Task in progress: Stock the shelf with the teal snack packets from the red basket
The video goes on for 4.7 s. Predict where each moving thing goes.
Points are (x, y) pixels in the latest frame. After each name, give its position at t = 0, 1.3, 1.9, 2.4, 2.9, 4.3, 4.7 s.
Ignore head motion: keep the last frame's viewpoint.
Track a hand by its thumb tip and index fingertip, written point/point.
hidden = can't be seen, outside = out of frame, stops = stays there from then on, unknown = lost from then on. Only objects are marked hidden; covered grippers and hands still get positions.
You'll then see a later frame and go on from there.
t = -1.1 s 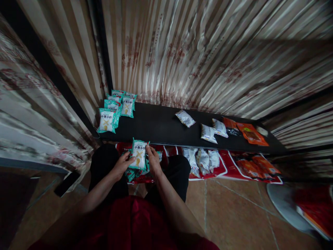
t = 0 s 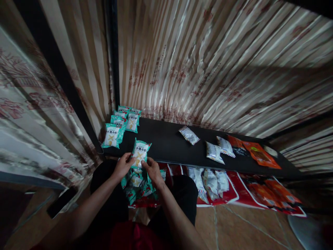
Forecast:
teal snack packet: (140, 153) (136, 132) (133, 129) (132, 129) (131, 128) (132, 131) (132, 131)
left hand: (136, 158)/(134, 155) (131, 144)/(132, 137) (129, 143)/(131, 135) (129, 143)/(130, 135) (129, 143)/(130, 135) (137, 184)/(139, 179) (139, 202)/(139, 188)
right hand: (141, 161)/(141, 159) (137, 138)/(137, 136) (136, 135)/(136, 132) (135, 134)/(136, 129) unknown

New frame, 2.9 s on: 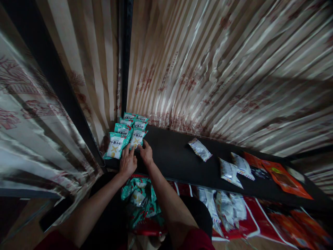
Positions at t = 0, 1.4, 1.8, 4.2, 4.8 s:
left hand: (134, 156)/(135, 147) (140, 206)/(142, 200) (140, 230)/(142, 210) (139, 218)/(140, 211) (139, 204)/(140, 192)

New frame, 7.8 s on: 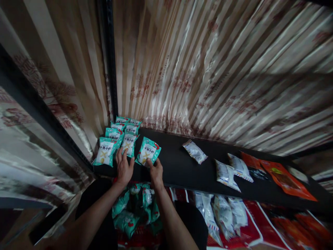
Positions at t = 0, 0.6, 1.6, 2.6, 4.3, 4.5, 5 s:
teal snack packet: (128, 145) (130, 141) (139, 158) (152, 158) (152, 158) (144, 160) (143, 165)
teal snack packet: (148, 152) (145, 144) (158, 139) (132, 138) (127, 140) stops
left hand: (132, 157)/(129, 149) (135, 146)/(127, 136) (140, 165)/(142, 161) (125, 156)/(127, 150) (125, 159)/(130, 152) (127, 161)/(131, 156) (136, 177)/(136, 166)
right hand: (148, 159)/(149, 157) (146, 150)/(146, 148) (158, 144)/(158, 145) (135, 144)/(138, 144) (145, 147)/(147, 141) (154, 157)/(158, 152) (152, 167)/(154, 158)

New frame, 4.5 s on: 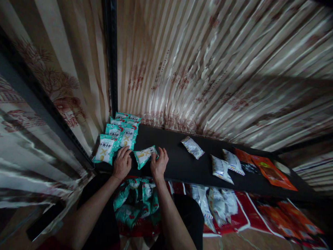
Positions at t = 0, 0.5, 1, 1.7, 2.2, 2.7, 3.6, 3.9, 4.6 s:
teal snack packet: (145, 156) (144, 161) (146, 172) (147, 173) (135, 174) (133, 167) (129, 149) (126, 147) (126, 145)
left hand: (128, 157)/(133, 152) (138, 172)/(137, 162) (138, 186)/(136, 176) (128, 188)/(131, 186) (133, 179)/(131, 171) (128, 171)/(125, 163) (125, 171)/(126, 158) (123, 168)/(125, 157) (123, 170)/(126, 155)
right hand: (155, 153)/(159, 148) (153, 162)/(155, 154) (153, 168)/(160, 159) (153, 172)/(151, 167) (142, 175)/(142, 166) (133, 177)/(134, 169) (129, 157)/(130, 152) (128, 154)/(129, 149) (129, 154)/(132, 147)

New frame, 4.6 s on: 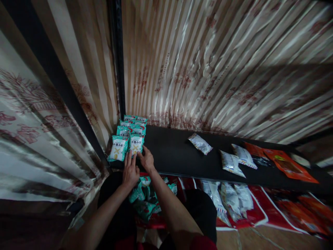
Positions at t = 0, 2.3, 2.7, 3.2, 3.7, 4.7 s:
teal snack packet: hidden (156, 202) (156, 202) (156, 203) (156, 200) (147, 202)
left hand: (135, 167)/(137, 154) (148, 214)/(155, 200) (150, 212)/(152, 199) (151, 211)/(155, 201) (152, 199)/(151, 194) (150, 199)/(147, 191)
right hand: (139, 152)/(142, 146) (161, 195)/(152, 201) (159, 201)/(157, 199) (161, 202)/(159, 196) (163, 199)/(160, 190) (154, 201)/(157, 186)

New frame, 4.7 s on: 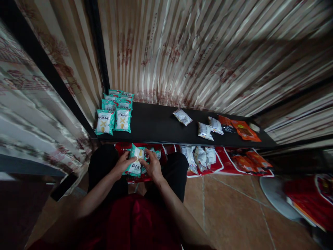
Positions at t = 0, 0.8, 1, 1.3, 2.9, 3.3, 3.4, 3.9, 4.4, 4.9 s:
teal snack packet: (135, 160) (128, 172) (130, 165) (134, 158) (146, 122) (147, 115) (147, 113) (146, 103) (143, 100) (140, 98)
left hand: (137, 157)/(136, 154) (131, 156)/(133, 164) (127, 148)/(134, 157) (123, 145)/(131, 150) (145, 128)/(141, 122) (144, 121)/(141, 116) (145, 120)/(142, 114) (147, 110)/(144, 106) (144, 106)/(143, 104) (143, 105)/(140, 102)
right hand: (141, 159)/(144, 149) (134, 174)/(133, 160) (137, 170)/(136, 159) (139, 163)/(138, 156) (148, 127)/(149, 125) (148, 118)/(149, 120) (148, 116)/(149, 118) (146, 106)/(148, 110) (143, 102)/(146, 105) (141, 101)/(144, 102)

